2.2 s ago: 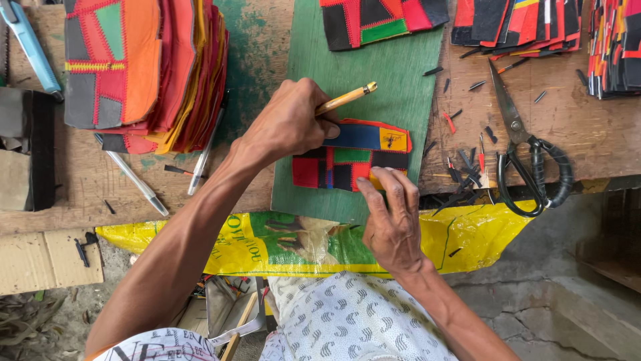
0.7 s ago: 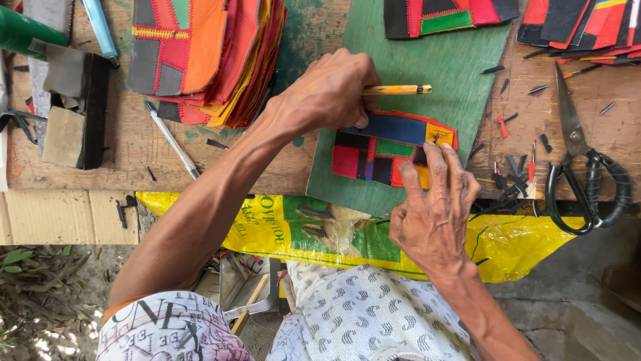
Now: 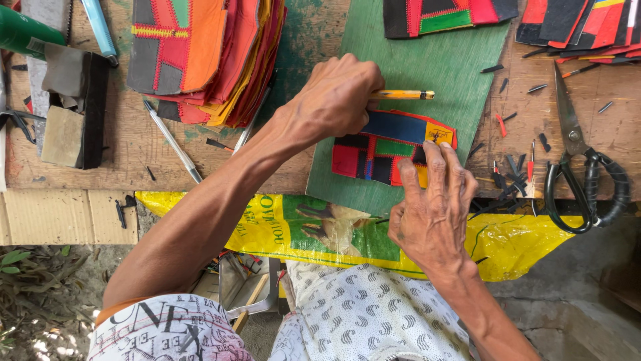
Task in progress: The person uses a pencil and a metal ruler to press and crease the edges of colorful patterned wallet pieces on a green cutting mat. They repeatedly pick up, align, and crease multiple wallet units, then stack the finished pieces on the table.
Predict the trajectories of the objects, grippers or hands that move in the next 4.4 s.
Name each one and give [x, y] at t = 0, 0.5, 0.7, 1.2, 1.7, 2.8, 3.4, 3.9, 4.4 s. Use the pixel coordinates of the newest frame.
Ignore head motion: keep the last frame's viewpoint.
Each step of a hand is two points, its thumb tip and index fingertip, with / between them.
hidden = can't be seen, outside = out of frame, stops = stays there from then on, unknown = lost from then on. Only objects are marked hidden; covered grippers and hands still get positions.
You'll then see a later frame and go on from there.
yellow pencil: [389, 94] [392, 97] [390, 94] [447, 37] [487, 111] [495, 109] [348, 88] [481, 74] [365, 85]
blue ruler template with yellow end: [403, 128] [404, 126] [404, 124] [416, 126] [390, 126] [392, 130] [399, 127] [394, 128] [403, 128]
left hand: [355, 109]/[361, 105] [355, 112]/[363, 98] [352, 112]/[356, 101] [478, 75]/[472, 72] [467, 129]/[467, 121] [466, 121]/[491, 106] [350, 106]/[358, 95] [466, 103]/[463, 97] [371, 106]/[379, 91]
right hand: [409, 204]/[406, 161] [403, 187]/[393, 132] [397, 181]/[393, 128] [384, 177]/[377, 137] [379, 181]/[376, 142] [380, 181]/[372, 139] [392, 179]/[368, 124] [381, 182]/[368, 138] [390, 176]/[369, 126]

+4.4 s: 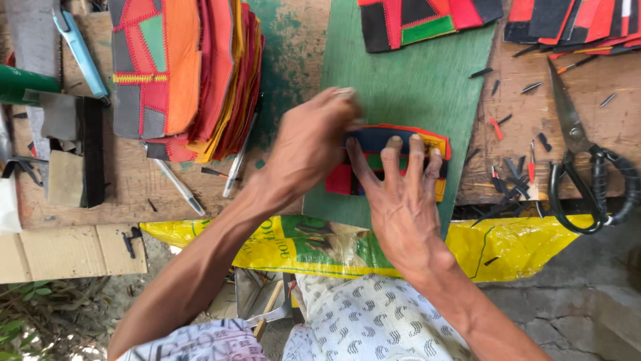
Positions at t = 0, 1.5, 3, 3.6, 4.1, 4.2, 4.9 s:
yellow pencil: [348, 105] [327, 111] [458, 116] [305, 111] [307, 125] [309, 126] [389, 165]
blue ruler template with yellow end: [393, 141] [391, 140] [392, 135] [470, 127] [459, 117] [459, 117] [467, 120]
left hand: [356, 125]/[362, 111] [336, 127]/[339, 122] [435, 142]/[444, 134] [334, 114]/[333, 109] [330, 133]/[330, 131] [330, 132]/[331, 130] [370, 162]/[378, 153]
right hand: [384, 189]/[357, 142] [390, 191]/[373, 144] [372, 194]/[371, 165] [468, 145]/[460, 124] [445, 153]/[457, 127] stops

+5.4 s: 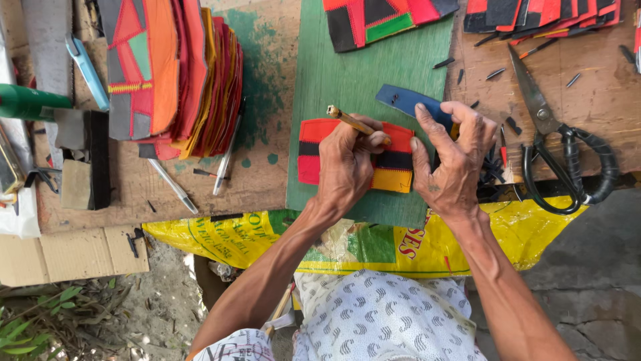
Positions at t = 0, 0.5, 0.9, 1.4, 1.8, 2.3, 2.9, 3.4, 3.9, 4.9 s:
yellow pencil: [359, 125] [387, 154] [395, 153] [316, 162] [257, 170] [259, 187] [78, 13] [271, 135] [294, 107] [336, 104]
blue ruler template with yellow end: [423, 106] [418, 107] [411, 108] [410, 113] [421, 127] [421, 127] [433, 116] [475, 97] [408, 132] [367, 135]
patchwork wallet piece with red band and yellow corner: [356, 155] [356, 155] [356, 155] [356, 155] [346, 165] [386, 3] [361, 20] stops
patchwork wallet piece with orange band and yellow stripe: [143, 72] [143, 72] [143, 72] [143, 72] [143, 72] [143, 72] [131, 82] [343, 155] [356, 170] [361, 157]
left hand: [373, 133]/[374, 130] [383, 158]/[393, 141] [387, 166]/[390, 146] [337, 110]/[338, 99] [272, 172]/[275, 165] [265, 195]/[263, 186] [76, 38]/[56, 18] [290, 155]/[273, 163] [307, 132]/[295, 106] [337, 134]/[332, 122]
right hand: [414, 140]/[418, 108] [411, 140]/[415, 109] [406, 141]/[412, 110] [422, 142]/[424, 110] [388, 166]/[405, 136] outside [473, 160]/[479, 125] [510, 131]/[523, 123] [492, 131]/[496, 115] [379, 202]/[366, 172]

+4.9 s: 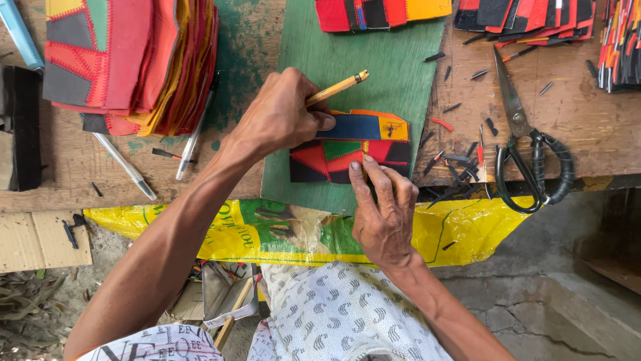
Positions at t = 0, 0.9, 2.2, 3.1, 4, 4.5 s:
yellow pencil: [329, 92] [329, 93] [339, 100] [344, 94] [346, 179] [309, 219]
blue ruler template with yellow end: [361, 126] [360, 127] [351, 135] [352, 131] [347, 131] [345, 134]
left hand: [327, 123]/[322, 111] [326, 124]/[321, 113] [312, 127]/[321, 115] [314, 126]/[322, 115] [310, 178]/[312, 167] [297, 214]/[309, 190]
right hand: [364, 196]/[355, 165] [364, 195]/[353, 167] [397, 175]/[380, 135] [406, 139]/[404, 134] [402, 141]/[395, 133] [402, 142]/[395, 137]

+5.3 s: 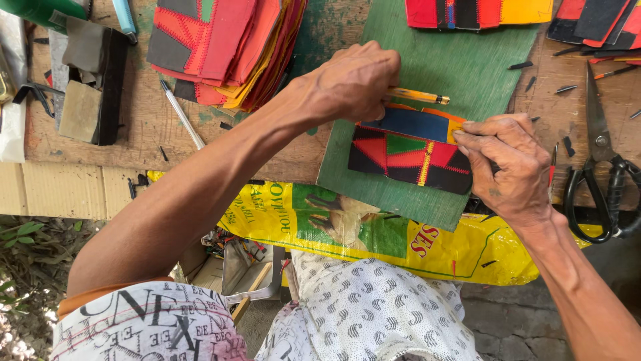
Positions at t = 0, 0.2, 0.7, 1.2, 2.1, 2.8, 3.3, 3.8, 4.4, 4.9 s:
yellow pencil: [404, 93] [406, 93] [402, 95] [402, 93] [408, 100] [491, 93] [515, 122] [524, 121] [522, 113] [506, 122]
blue ruler template with yellow end: [414, 123] [415, 125] [422, 126] [423, 126] [420, 127] [425, 133] [405, 132] stops
left hand: [372, 106]/[379, 84] [374, 105]/[378, 88] [376, 109]/[382, 92] [367, 108]/[372, 99] [367, 111]/[377, 94] [496, 116]/[497, 110] [492, 136]/[496, 129] [496, 123]/[513, 116] [482, 125]/[516, 109] [481, 126]/[508, 114]
right hand: [464, 143]/[462, 139] [465, 143]/[462, 135] [502, 141]/[468, 132] [489, 139]/[468, 128] [445, 170]/[441, 134] [396, 177]/[402, 136] [391, 181]/[395, 149] [391, 177]/[396, 142] [393, 176]/[398, 137] [395, 177]/[397, 135]

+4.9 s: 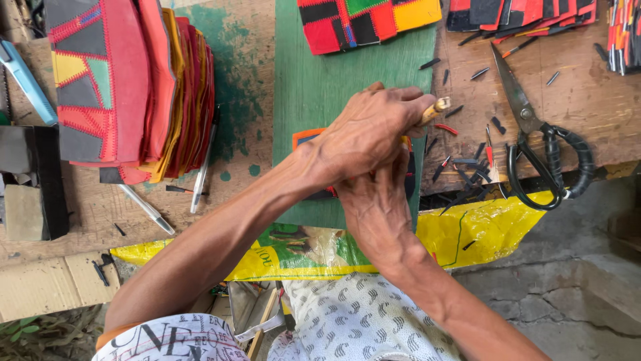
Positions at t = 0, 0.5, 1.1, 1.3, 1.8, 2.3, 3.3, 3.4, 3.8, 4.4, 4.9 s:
yellow pencil: [426, 116] [278, 110] [408, 91] [319, 104] [312, 96] [327, 110] [311, 101] [314, 99] [315, 114] [282, 145] [272, 145]
blue ruler template with yellow end: [347, 144] [352, 144] [356, 144] [360, 142] [355, 142] [358, 142] [358, 141] [357, 141] [356, 142] [352, 142] [350, 144]
left hand: [405, 126]/[425, 109] [299, 123]/[303, 119] [397, 115]/[393, 110] [339, 115]/[341, 110] [329, 118]/[325, 113] [327, 130]/[323, 125] [330, 120]/[320, 115] [332, 121]/[323, 113] [325, 128]/[321, 124] [295, 148]/[288, 143] [290, 150]/[285, 145]
right hand: [346, 190]/[334, 151] [360, 188]/[324, 145] [350, 190]/[330, 157] [358, 188]/[330, 151] [356, 185]/[320, 147] [358, 186]/[324, 152] [358, 187]/[326, 154] [356, 187]/[325, 155] [354, 186]/[322, 154] [358, 184]/[315, 145] [358, 184]/[316, 145]

